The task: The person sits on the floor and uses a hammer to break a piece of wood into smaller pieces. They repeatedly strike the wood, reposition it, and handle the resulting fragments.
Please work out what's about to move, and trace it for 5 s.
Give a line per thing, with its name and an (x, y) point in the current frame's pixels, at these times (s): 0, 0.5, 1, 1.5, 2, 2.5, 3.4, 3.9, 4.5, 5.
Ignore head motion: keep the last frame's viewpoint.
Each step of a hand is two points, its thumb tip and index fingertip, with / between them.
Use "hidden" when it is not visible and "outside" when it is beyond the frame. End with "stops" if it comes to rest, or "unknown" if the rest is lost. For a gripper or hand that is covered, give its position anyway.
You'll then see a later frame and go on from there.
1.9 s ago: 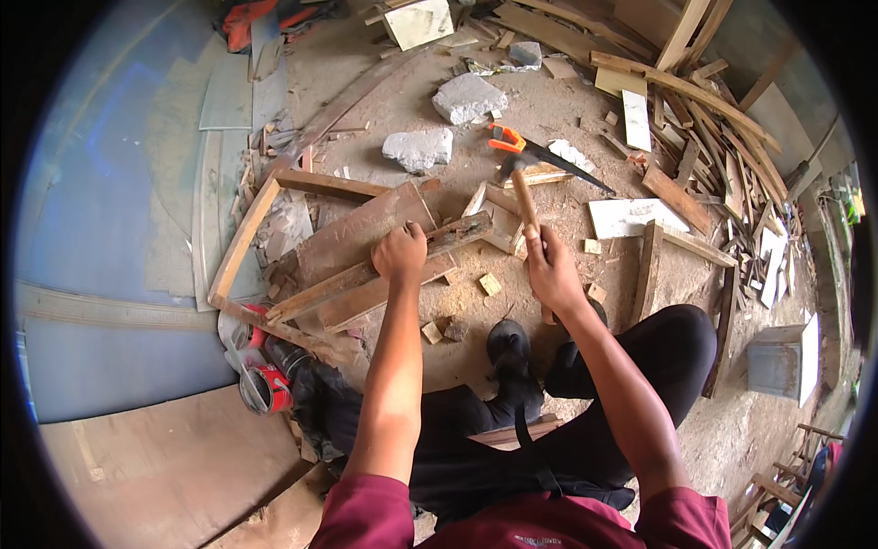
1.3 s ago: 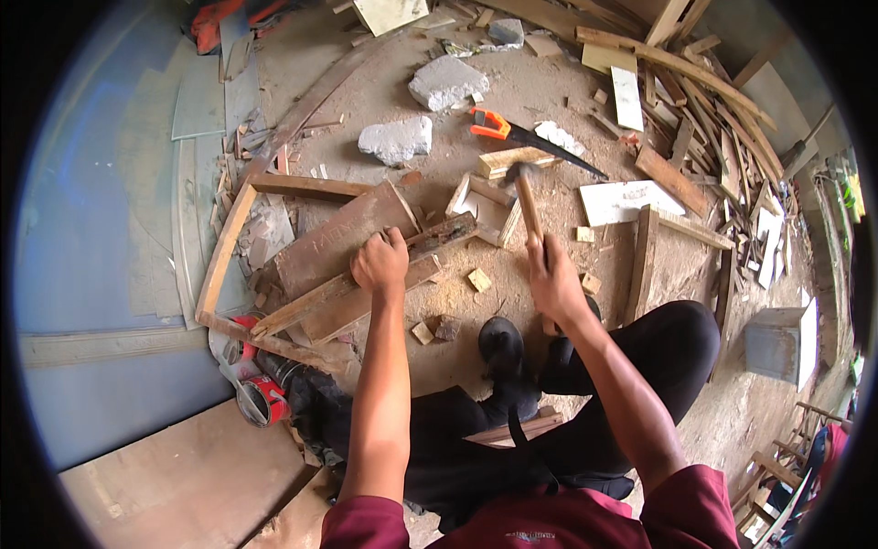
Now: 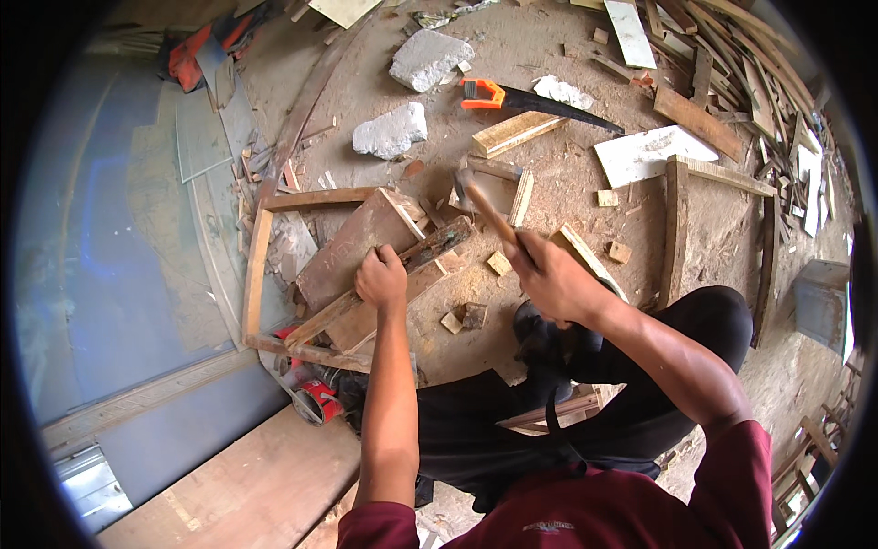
claw hammer with wooden handle: (499, 224) (508, 216) (535, 152) (537, 212) (527, 244) (526, 267) (536, 227) (547, 250) (576, 216) (536, 239)
left hand: (382, 244)/(382, 257) (381, 246)/(383, 257) (376, 229)/(382, 251) (378, 231)/(383, 251) (379, 232)/(381, 249) (377, 232)/(381, 250) (378, 232)/(381, 245) stops
right hand: (512, 240)/(517, 244) (526, 245)/(529, 257) (547, 169)/(532, 188) (550, 243)/(547, 267) (544, 270)/(550, 296) (540, 289)/(550, 317) (554, 265)/(556, 292) (546, 285)/(552, 293) (572, 274)/(560, 283) (542, 276)/(558, 288)

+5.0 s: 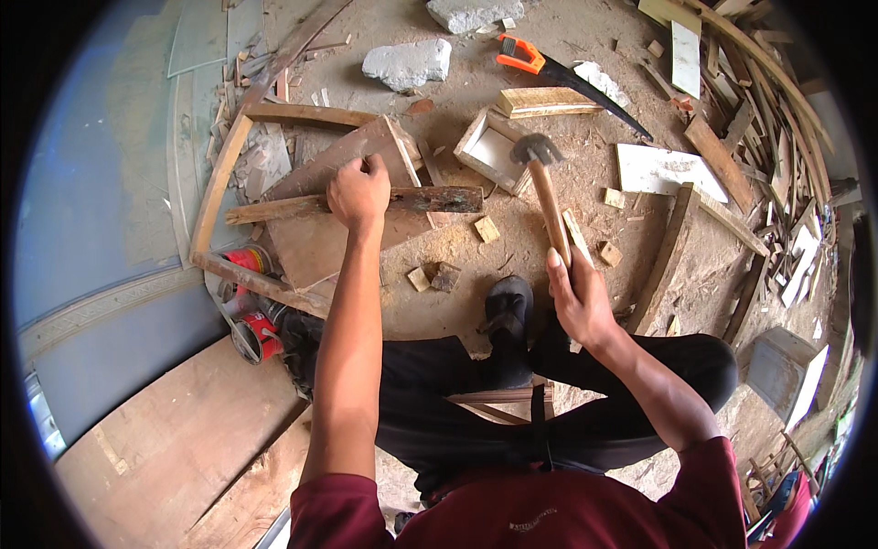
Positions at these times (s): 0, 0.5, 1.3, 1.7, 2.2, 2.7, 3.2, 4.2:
claw hammer with wooden handle: (551, 215) (598, 204) (681, 71) (574, 107) (610, 154) (548, 206) (661, 146) (493, 251)
weathered wooden beam with nails: (355, 203) (351, 199) (238, 241) (224, 321) (388, 307) (441, 274) (212, 366) (316, 252)
left hand: (372, 155)/(368, 170) (365, 153)/(363, 160) (230, 244)/(201, 172) (109, 338)/(106, 251) (352, 331)/(324, 224) (472, 277)/(456, 245) (219, 386)/(209, 310) (392, 244)/(356, 205)
right hand: (549, 257)/(558, 274) (576, 213)/(592, 242) (621, 48)/(603, 64) (524, 89)/(528, 107) (532, 174)/(545, 194) (488, 266)/(494, 268) (604, 144)/(590, 158) (495, 291)/(509, 295)

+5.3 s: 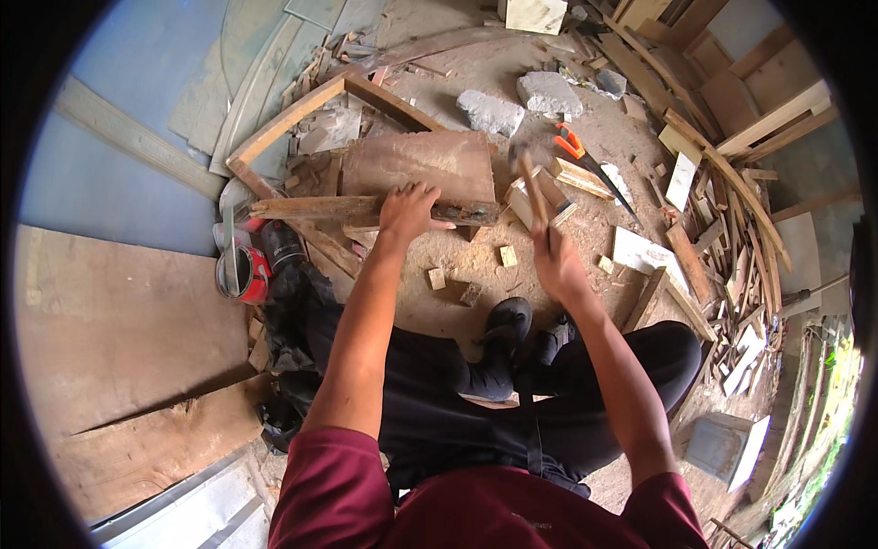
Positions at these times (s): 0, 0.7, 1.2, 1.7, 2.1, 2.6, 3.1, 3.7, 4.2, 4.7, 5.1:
claw hammer with wooden handle: (538, 210) (553, 256) (549, 239) (528, 247) (529, 235) (569, 243) (612, 235) (623, 232) (598, 223) (612, 241) (569, 261)
weathered wooden beam with nails: (376, 210) (372, 219) (370, 219) (373, 218) (372, 217) (381, 202) (446, 199) (458, 212) (451, 213) (459, 222) (450, 226)
left hand: (450, 228)/(432, 192) (438, 236)/(431, 195) (447, 226)/(432, 186) (451, 225)/(437, 185) (450, 224)/(435, 185) (438, 192)/(427, 171) (448, 170)/(460, 183) (487, 222)/(458, 169) (478, 199)/(460, 175) (481, 221)/(473, 194) (471, 223)/(464, 191)
right hand: (535, 233)/(537, 243) (554, 266)/(544, 287) (548, 257)/(544, 278) (530, 261)/(531, 279) (530, 254)/(526, 275) (552, 260)/(547, 282) (587, 259)/(576, 274) (617, 313)/(602, 309) (604, 299)/(593, 296) (613, 333)/(615, 325) (603, 328)/(612, 321)

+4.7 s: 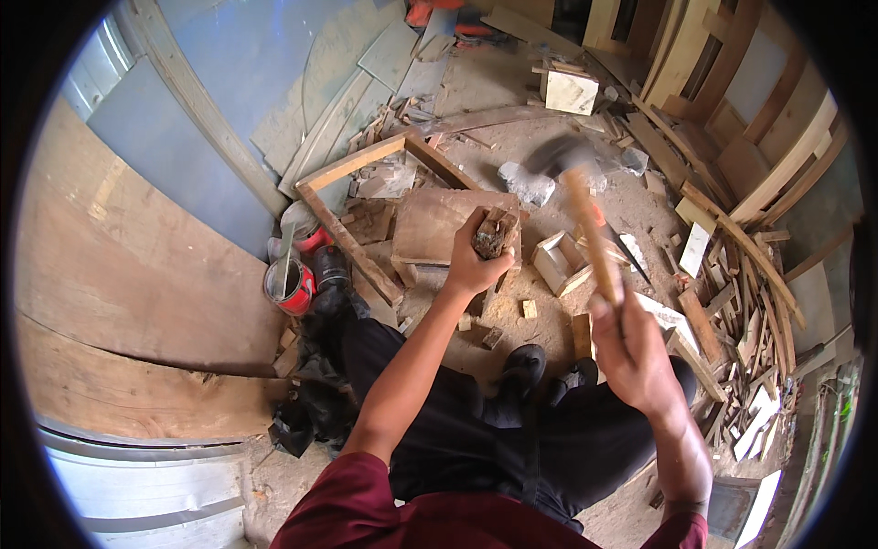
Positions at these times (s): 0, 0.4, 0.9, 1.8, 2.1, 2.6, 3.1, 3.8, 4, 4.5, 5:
claw hammer with wooden handle: (594, 240) (565, 257) (593, 246) (627, 276) (625, 268) (578, 297) (593, 285) (611, 296) (608, 304) (618, 309) (626, 314)
weathered wooden beam with nails: (491, 247) (484, 249) (503, 260) (498, 245) (495, 244) (505, 252) (495, 239) (513, 266) (507, 277) (560, 274) (579, 258)
left hand: (508, 249)/(504, 227) (500, 248)/(497, 224) (518, 268)/(519, 238) (507, 257)/(518, 228) (504, 257)/(517, 223) (517, 256)/(525, 224) (508, 243)/(519, 211) (528, 295)/(523, 241) (530, 314)/(510, 253) (572, 290)/(555, 250) (592, 281)/(585, 240)
right hand: (596, 305)/(603, 312) (590, 305)/(601, 311) (602, 302)/(611, 310) (591, 331)/(598, 325) (590, 331)/(596, 325) (574, 340)/(586, 334) (579, 331)/(590, 329) (598, 331)/(587, 349) (596, 330)/(585, 352) (607, 336)/(596, 358) (615, 338)/(599, 358)

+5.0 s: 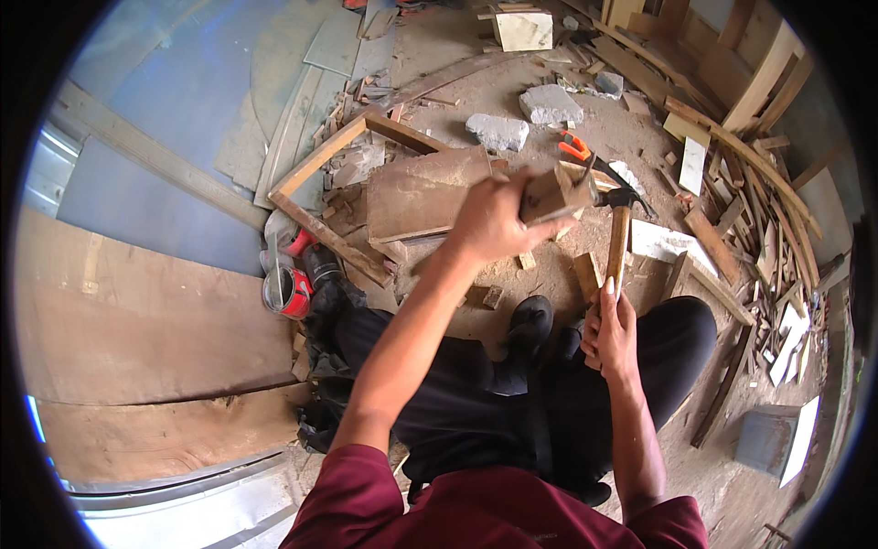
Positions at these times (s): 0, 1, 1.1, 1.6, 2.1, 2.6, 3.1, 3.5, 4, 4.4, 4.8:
claw hammer with wooden handle: (617, 253) (560, 259) (546, 248) (533, 220) (537, 238) (547, 240) (536, 232) (537, 222) (534, 228) (533, 233) (534, 196)
weathered wooden beam with nails: (546, 200) (404, 227) (402, 227) (402, 226) (403, 225) (406, 223) (403, 210) (402, 207) (402, 210) stops
left hand: (566, 224)/(548, 179) (495, 241)/(486, 199) (494, 231)/(479, 192) (497, 221)/(477, 192) (497, 224)/(478, 188) (491, 221)/(480, 187) (488, 207)/(478, 199) (487, 199)/(477, 196) (487, 204)/(478, 197) (493, 226)/(477, 199) (494, 228)/(477, 204)
right hand: (610, 282)/(597, 306) (553, 283)/(557, 305) (542, 275)/(547, 294) (525, 245)/(533, 253) (533, 258)/(536, 274) (540, 254)/(534, 272) (530, 257)/(531, 273) (527, 249)/(534, 261) (530, 255)/(531, 273) (529, 259)/(532, 278) (530, 226)/(537, 242)

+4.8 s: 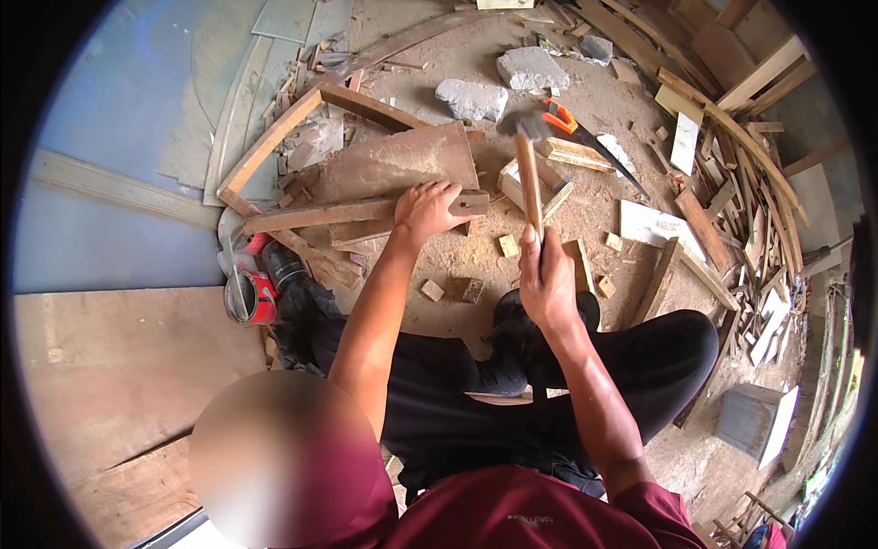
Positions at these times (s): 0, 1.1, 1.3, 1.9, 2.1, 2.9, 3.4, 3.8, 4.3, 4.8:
claw hammer with wooden handle: (531, 196) (547, 241) (533, 235) (551, 243) (550, 206) (556, 203) (548, 210) (533, 300) (526, 236) (553, 280)
right hand: (526, 234)/(533, 250) (539, 271)/(539, 289) (531, 266)/(533, 286) (541, 271)/(539, 291) (538, 245)/(534, 262) (540, 244)/(534, 257) (540, 241)/(532, 261) (531, 305)/(534, 322) (527, 258)/(534, 274) (550, 289)/(544, 313)

